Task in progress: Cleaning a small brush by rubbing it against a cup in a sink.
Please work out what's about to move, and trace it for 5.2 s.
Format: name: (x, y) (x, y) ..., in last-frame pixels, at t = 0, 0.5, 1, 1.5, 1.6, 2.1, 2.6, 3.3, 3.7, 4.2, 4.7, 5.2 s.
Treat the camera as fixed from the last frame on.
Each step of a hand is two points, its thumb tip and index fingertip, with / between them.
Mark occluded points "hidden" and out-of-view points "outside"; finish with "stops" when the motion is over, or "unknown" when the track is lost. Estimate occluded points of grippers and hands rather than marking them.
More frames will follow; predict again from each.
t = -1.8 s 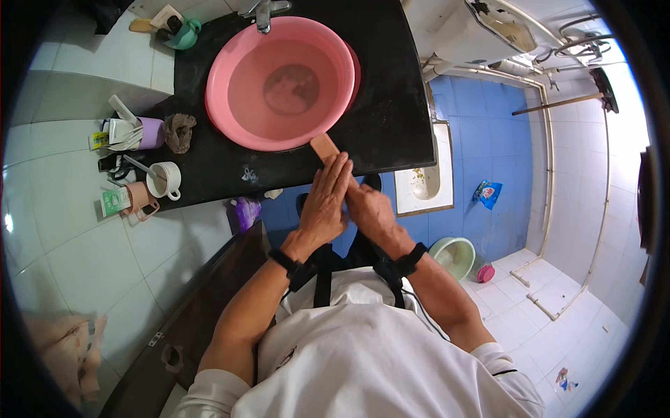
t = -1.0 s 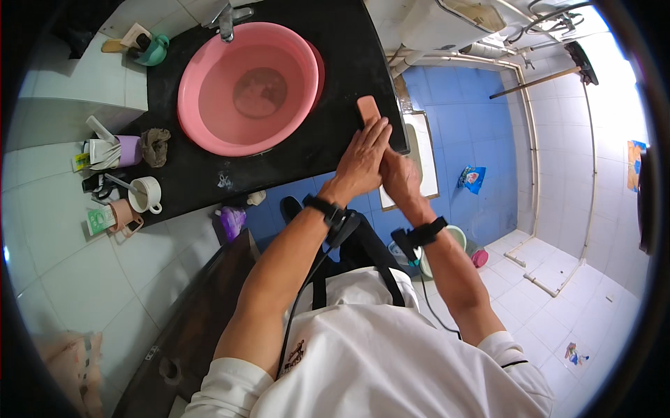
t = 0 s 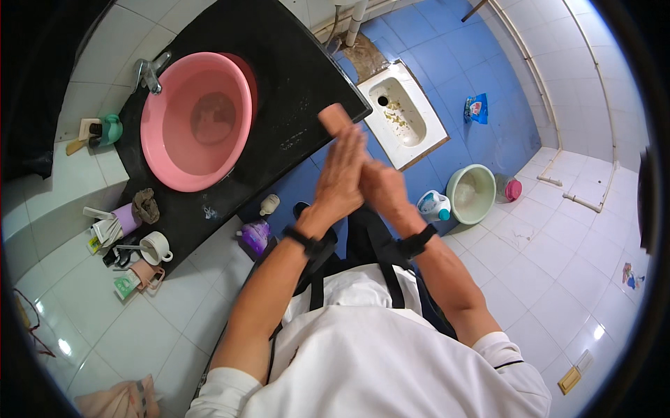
orange scrub brush: (342, 130) (341, 131) (354, 122) (367, 113) (355, 124) (329, 141) (302, 158) (219, 215) (234, 198) (253, 182) (255, 172) (237, 179)
left hand: (354, 174)/(362, 135) (346, 176)/(359, 140) (354, 167)/(370, 133) (364, 158)/(382, 126) (354, 168)/(371, 135) (336, 187)/(349, 151) (311, 204)/(314, 169) (248, 237)/(225, 211) (263, 227)/(241, 199) (281, 214)/(260, 180) (296, 197)/(258, 164) (284, 180)/(239, 163)
right hand: (357, 174)/(359, 171) (351, 176)/(350, 163) (357, 170)/(357, 159) (365, 162)/(366, 155) (356, 172)/(356, 166) (340, 186)/(339, 180) (314, 202)/(313, 198) (255, 235)/(249, 228) (266, 227)/(263, 221) (280, 209)/(274, 202) (282, 181)/(273, 176) (271, 169)/(258, 168)

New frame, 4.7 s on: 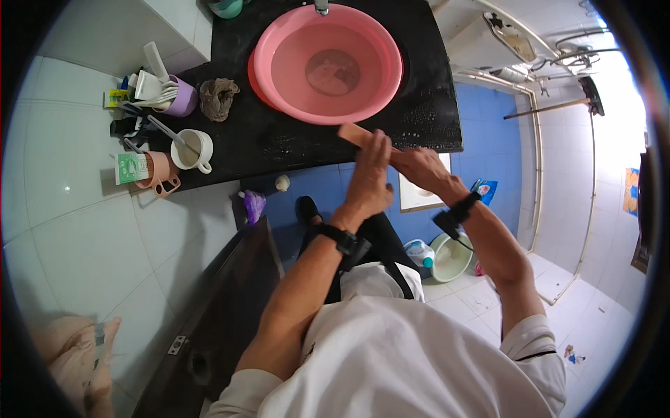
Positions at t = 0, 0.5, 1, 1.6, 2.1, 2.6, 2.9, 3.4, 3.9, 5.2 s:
orange scrub brush: (366, 140) (348, 135) (289, 125) (278, 130) (272, 150) (273, 155) (243, 143) (246, 142) (250, 136) (273, 132)
left hand: (385, 181)/(386, 135) (393, 161)/(366, 123) (326, 148)/(306, 112) (305, 157)/(289, 115) (298, 181)/(284, 137) (300, 187)/(283, 143) (277, 173)/(260, 133) (278, 173)/(261, 130) (281, 172)/(265, 126) (197, 133)/(184, 127)
right hand: (388, 161)/(380, 153) (383, 146)/(371, 139) (324, 141)/(315, 133) (310, 146)/(302, 138) (305, 168)/(295, 156) (303, 170)/(299, 164) (279, 160)/(273, 154) (279, 161)/(271, 149) (282, 155)/(276, 148) (302, 151)/(287, 139)

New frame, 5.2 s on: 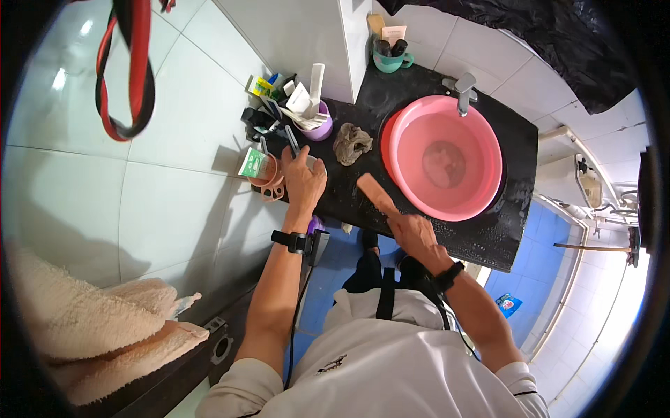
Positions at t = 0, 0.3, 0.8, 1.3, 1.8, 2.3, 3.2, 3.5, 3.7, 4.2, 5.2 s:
orange scrub brush: (378, 195) (375, 184) (376, 182) (376, 183) (371, 182) (397, 193) (447, 215) (481, 189) (495, 186) (493, 187) (483, 161)
white mug: (313, 165) (313, 165) (313, 165) (313, 165) (313, 165) (311, 177) (412, 185) (455, 183) (466, 180) (464, 171) (471, 175)
grey toothbrush: (292, 141) (280, 140) (270, 120) (279, 85) (291, 109) (291, 109) (291, 109) (291, 109) (291, 109) hidden hidden
left hand: (315, 162)/(305, 148) (296, 164)/(290, 152) (268, 119)/(266, 102) (297, 95)/(296, 104) (302, 177)/(299, 181) (314, 190)/(328, 199) (404, 203)/(396, 215) (425, 187)/(439, 216) (439, 186)/(453, 209) (450, 178)/(462, 191) (456, 180)/(466, 187)
right hand: (394, 222)/(386, 207) (387, 206)/(379, 189) (391, 205)/(382, 185) (389, 207)/(381, 188) (385, 208)/(376, 188) (410, 218)/(403, 203) (459, 239)/(453, 222) (494, 220)/(481, 203) (501, 224)/(493, 203) (495, 223)/(497, 199) (485, 197)/(483, 178)

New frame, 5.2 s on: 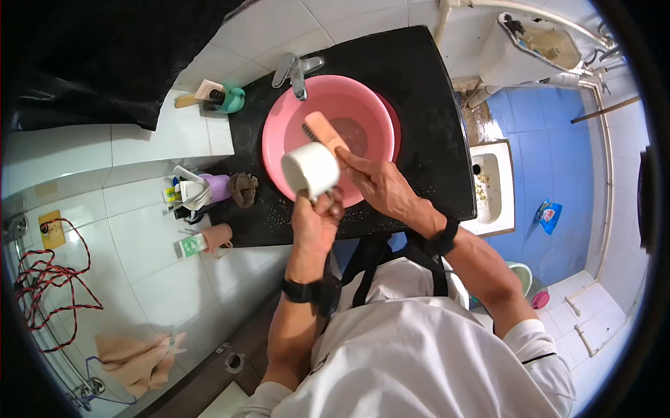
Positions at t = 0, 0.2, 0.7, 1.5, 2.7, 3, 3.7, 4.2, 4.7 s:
orange scrub brush: (329, 138) (347, 147) (319, 137) (335, 155) (302, 177) (336, 162) (332, 157) (310, 140) (311, 174)
white mug: (311, 169) (285, 152) (299, 163) (310, 176) (325, 174) (303, 172) (296, 166) (303, 173) (283, 174)
left hand: (306, 180)/(324, 178) (286, 167)/(292, 196) (294, 173)/(310, 184) (301, 185)/(304, 180) (300, 180)/(296, 175) (285, 175)/(282, 176) (285, 170)/(285, 169) (306, 178)/(321, 178) (294, 178)/(297, 197)
right hand: (353, 172)/(345, 151) (362, 181)/(355, 162) (341, 188)/(331, 158) (363, 195)/(353, 173) (343, 212)/(330, 185) (355, 203)/(349, 177) (350, 199)/(347, 174) (336, 191)/(327, 158) (340, 207)/(332, 182)

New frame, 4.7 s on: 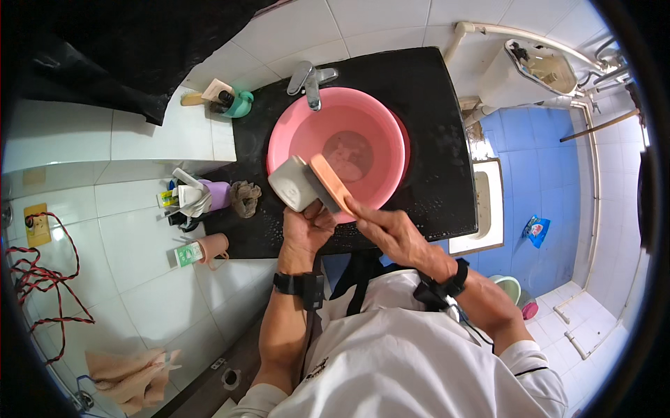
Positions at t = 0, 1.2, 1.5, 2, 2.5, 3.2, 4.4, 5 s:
orange scrub brush: (332, 185) (328, 169) (332, 147) (332, 165) (348, 174) (332, 173) (351, 142) (352, 141)
white mug: (295, 184) (302, 192) (313, 196) (305, 184) (304, 176) (353, 189) (347, 179) (330, 174)
left hand: (306, 188)/(309, 208) (309, 191)/(314, 214) (316, 188)/(328, 208) (316, 185)/(318, 211) (308, 180)/(313, 208) (330, 190)/(332, 184) (344, 179)/(333, 139) (323, 176)/(313, 161)
right hand: (361, 219)/(351, 194) (359, 203)/(345, 182) (361, 190)/(347, 172) (359, 195)/(345, 179) (372, 196)/(356, 186) (364, 205)/(353, 184) (357, 195)/(357, 161) (355, 189)/(361, 161)

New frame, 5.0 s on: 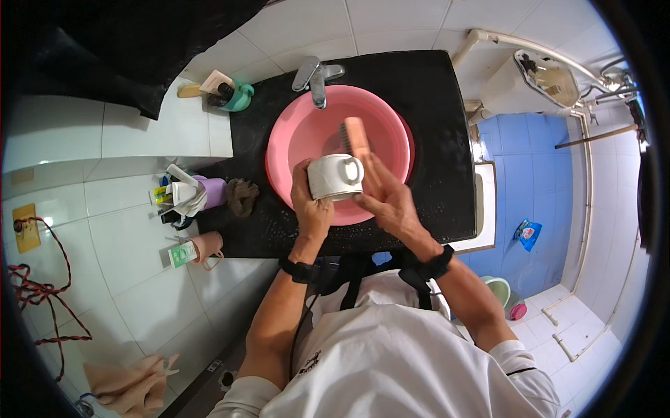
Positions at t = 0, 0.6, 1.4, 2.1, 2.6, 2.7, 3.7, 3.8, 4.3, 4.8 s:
orange scrub brush: (359, 143) (327, 177) (354, 158) (356, 169) (366, 155) (365, 151) (361, 144) (367, 139) (341, 161) (322, 173)
white mug: (335, 177) (338, 175) (326, 174) (328, 177) (332, 169) (328, 165) (323, 154) (328, 149) (328, 156) (318, 159)
left hand: (328, 178)/(317, 162) (328, 181)/(310, 162) (328, 178)/(313, 156) (323, 181)/(312, 160) (320, 165)/(317, 153) (317, 159)/(313, 150) (316, 152)/(317, 151) (318, 148)/(319, 145) (324, 151)/(313, 141) (313, 151)/(311, 147)
right hand: (361, 193)/(367, 163) (355, 221)/(349, 187) (366, 202)/(363, 177) (369, 201)/(367, 178) (368, 172)/(366, 170) (365, 167)/(364, 163) (371, 172)/(369, 157) (377, 176)/(373, 160) (354, 178)/(351, 168) (341, 183)/(329, 182)

